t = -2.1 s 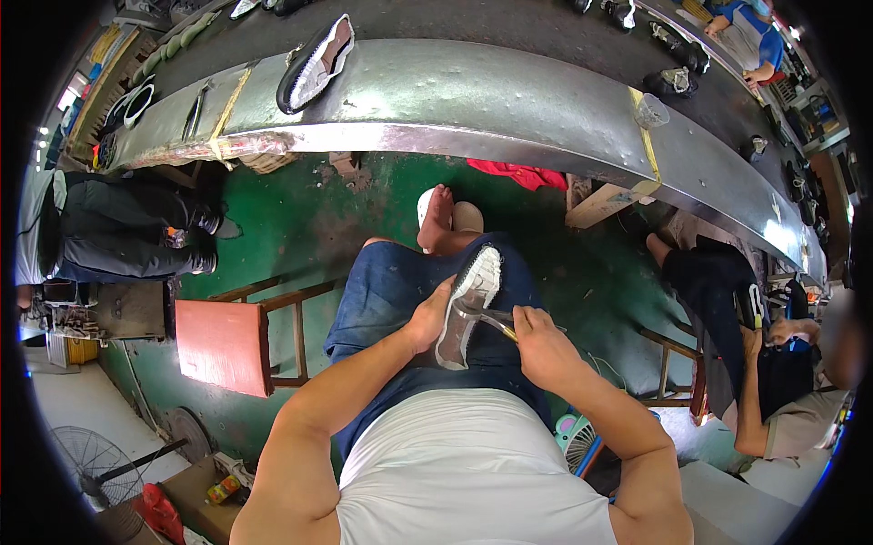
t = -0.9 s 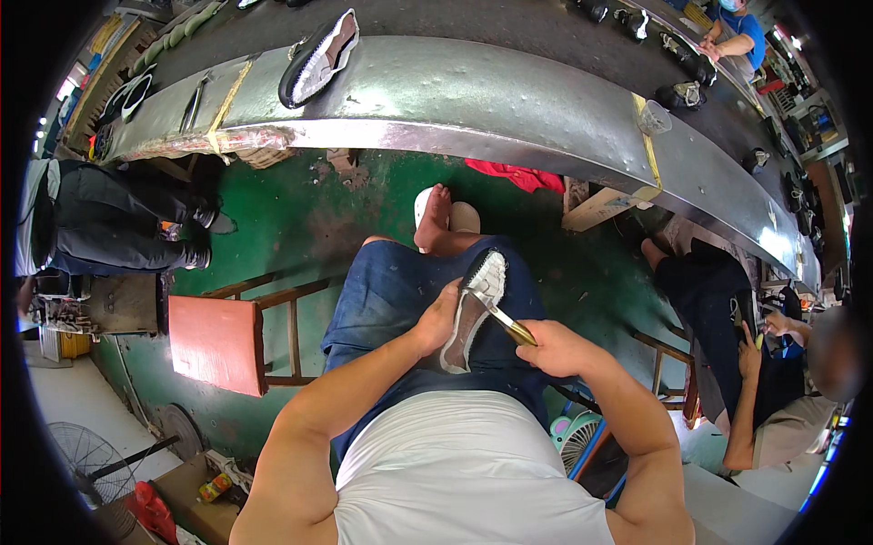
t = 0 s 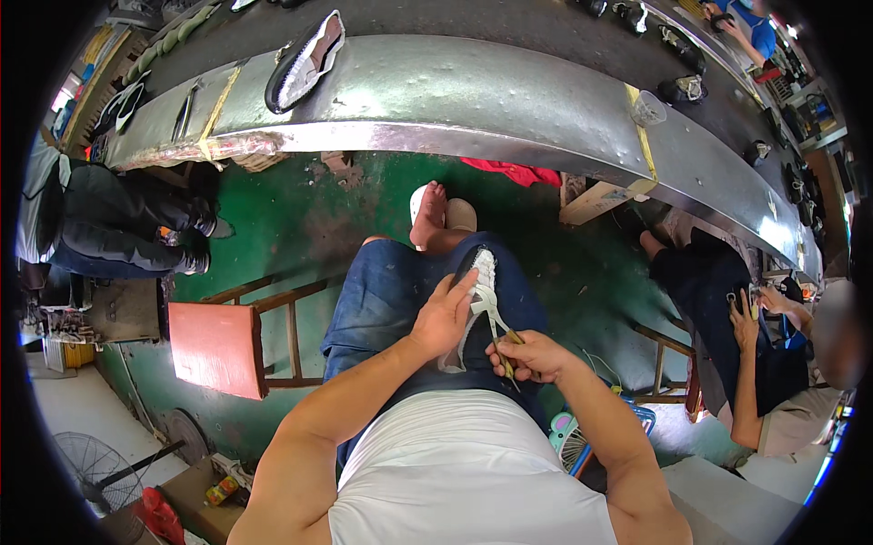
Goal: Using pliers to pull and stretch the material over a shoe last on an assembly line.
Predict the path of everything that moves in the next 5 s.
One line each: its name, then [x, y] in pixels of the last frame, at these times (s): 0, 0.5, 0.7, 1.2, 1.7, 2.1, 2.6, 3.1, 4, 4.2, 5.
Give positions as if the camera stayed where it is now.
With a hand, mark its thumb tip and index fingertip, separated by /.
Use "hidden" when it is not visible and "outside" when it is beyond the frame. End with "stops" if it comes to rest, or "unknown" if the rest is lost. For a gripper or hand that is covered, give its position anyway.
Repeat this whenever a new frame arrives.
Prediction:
metal lasting pliers: [501, 338] [500, 280] [492, 279] [504, 309] [486, 355] [501, 351] [521, 279] [562, 99] [567, 100] [558, 96] [475, 241]
black loafer on a last: [468, 307] [463, 304] [462, 306] [459, 307] [458, 306] [466, 305] [463, 305] [436, 155] [469, 6] stops
black loafer on a last: [304, 63] [304, 63] [304, 63] [304, 63] [304, 63] [304, 63] [304, 63] [304, 63] [304, 63] [302, 68] [455, 306]
left hand: [467, 297]/[471, 269] [469, 301]/[467, 266] [467, 298]/[443, 265] [468, 299]/[457, 270] [469, 301]/[457, 269] [457, 333]/[441, 294] [463, 313]/[442, 273] [457, 124]/[440, 113] [350, 14]/outside [325, 36]/[312, 27] [456, 267]/[460, 231]
right hand: [500, 343]/[491, 350] [501, 283]/[504, 305] [495, 295]/[505, 311] [510, 337]/[519, 339] [504, 369]/[507, 353] [516, 369]/[521, 363] [526, 305]/[539, 292] [572, 117]/[587, 102] [573, 119]/[587, 102] [570, 116]/[584, 100] [470, 281]/[488, 239]

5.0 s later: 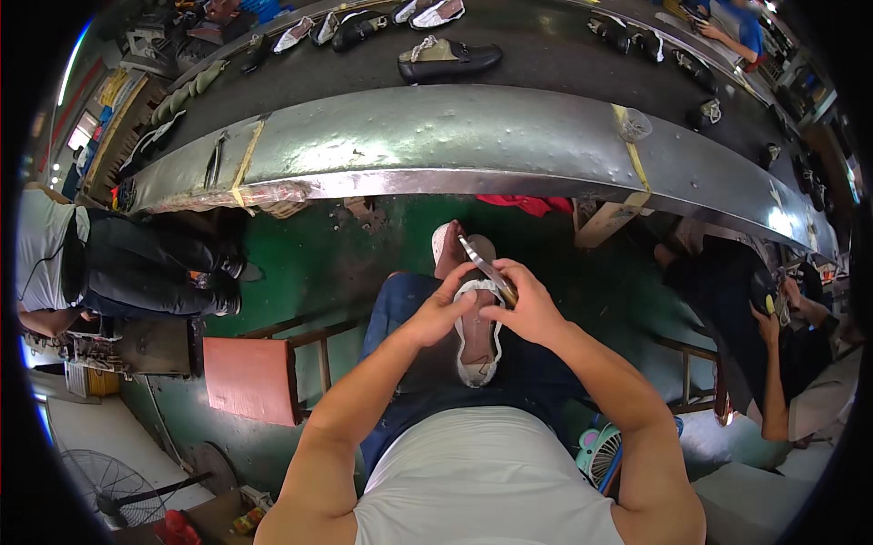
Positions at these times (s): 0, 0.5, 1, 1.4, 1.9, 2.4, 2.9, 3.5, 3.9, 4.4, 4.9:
metal lasting pliers: [490, 271] [516, 246] [513, 329] [510, 333] [501, 320] [518, 359] [513, 324] [524, 283] [523, 324] [526, 358] [499, 359]
black loafer on a last: [476, 331] [483, 335] [477, 334] [475, 331] [468, 332] [460, 319] [481, 366] [485, 321] [482, 337] [497, 336] [497, 336]
left hand: [475, 296]/[477, 264] [484, 298]/[487, 271] [473, 287]/[476, 268] [473, 293]/[474, 270] [470, 295]/[474, 270] [466, 323]/[450, 276] [492, 403]/[481, 331] [476, 349]/[466, 302] [463, 323]/[467, 330] [484, 376]/[476, 325] [459, 325]/[475, 328]
right hand: [487, 307]/[501, 268] [506, 286]/[510, 278] [511, 350]/[506, 350] [511, 344]/[500, 343] [498, 338]/[504, 336] [518, 371]/[515, 360] [493, 349]/[494, 337] [516, 305]/[508, 308] [502, 341]/[508, 329] [537, 375]/[535, 354] [512, 376]/[521, 368]

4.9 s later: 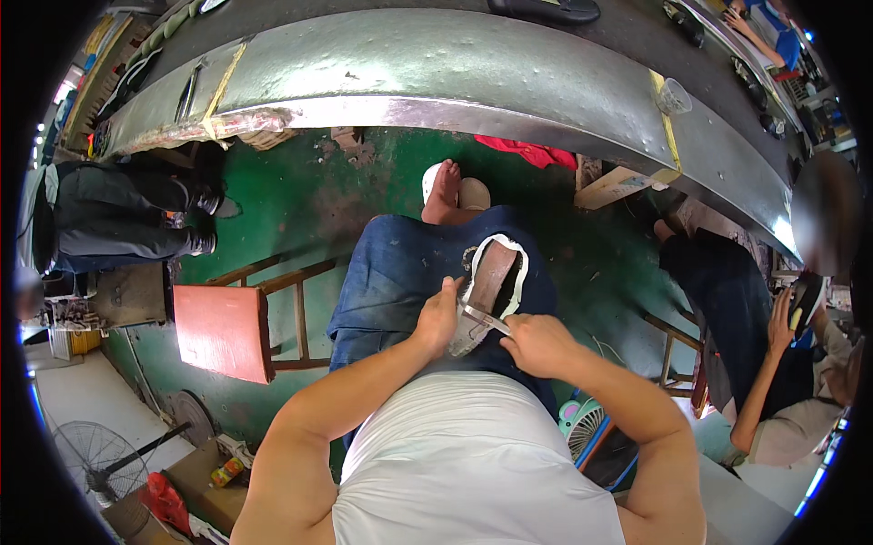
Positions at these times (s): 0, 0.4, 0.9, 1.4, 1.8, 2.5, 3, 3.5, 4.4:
metal lasting pliers: [491, 322] [510, 296] [519, 269] [502, 295] [500, 311] [541, 315] [503, 286] [511, 285] [518, 259]
left hand: [449, 278]/[464, 282] [466, 286]/[468, 266] [488, 306]/[500, 271] [465, 311]/[456, 278] [461, 335]/[455, 276] [481, 269]/[474, 234] [463, 271]/[458, 269] [472, 275]/[466, 268] [485, 260]/[468, 251]
right hand: [504, 343]/[514, 334] [523, 322]/[529, 298] [523, 286]/[534, 288] [508, 308]/[521, 315] [504, 331]/[512, 329] [535, 337]/[529, 328] [505, 316]/[505, 314] [514, 314]/[527, 313] [512, 275]/[515, 291]

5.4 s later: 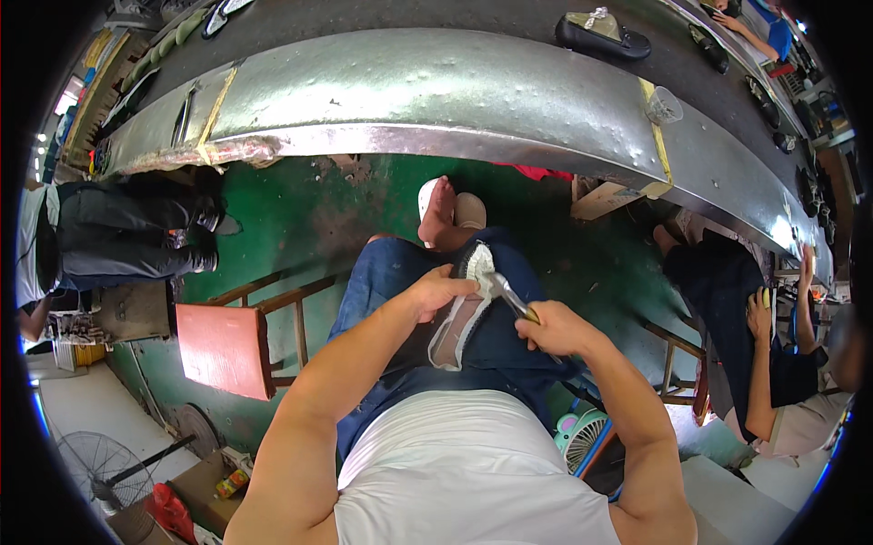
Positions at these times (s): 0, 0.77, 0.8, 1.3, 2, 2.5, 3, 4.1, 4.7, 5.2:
metal lasting pliers: [513, 300] [500, 339] [499, 344] [503, 352] [501, 320] [515, 294] [518, 290] [583, 88] [591, 107] [605, 133]
black loafer on a last: [461, 305] [469, 307] [469, 308] [474, 307] [468, 302] [465, 304] [466, 301] outside [453, 0] [453, 0]
left hand: [479, 285]/[476, 277] [478, 305]/[468, 271] [479, 303]/[468, 270] [467, 338]/[445, 282] [459, 354]/[445, 279] [471, 287]/[459, 270] [463, 314]/[440, 271] [473, 9]/outside outside outside
right hand: [515, 324]/[528, 331] [515, 359]/[525, 354] [514, 361]/[524, 355] [523, 367]/[533, 362] [504, 340]/[520, 341] [513, 294]/[512, 313] [519, 292]/[517, 311] [596, 109]/[612, 94] [599, 125]/[614, 101] [602, 141]/[621, 126]

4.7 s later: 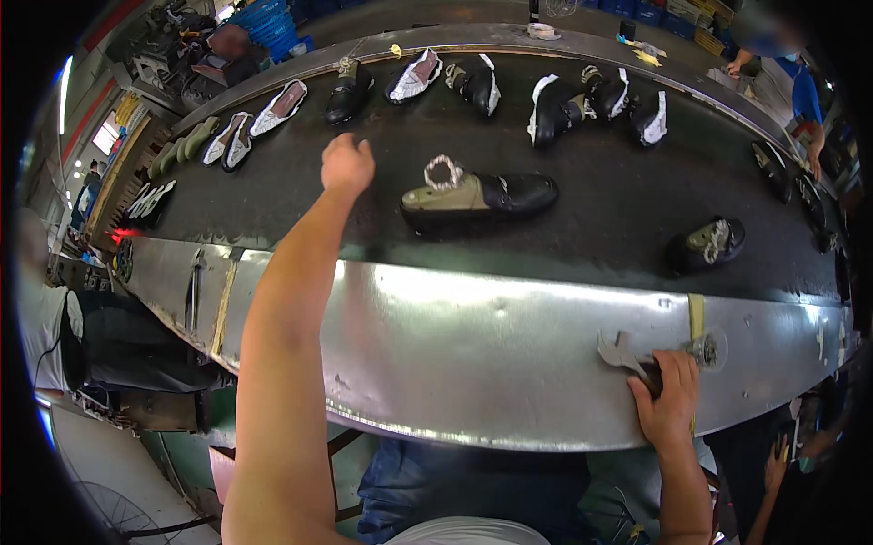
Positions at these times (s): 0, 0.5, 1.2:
metal lasting pliers: [633, 361] [641, 391] [623, 385]
black loafer with white lining: [413, 76] [413, 76] [400, 88]
left hand: [368, 140]/[352, 134] [344, 123]/[343, 98] [393, 103]/[367, 111]
right hand: [636, 384]/[660, 355] [634, 407]/[661, 379] [618, 403]/[644, 374]

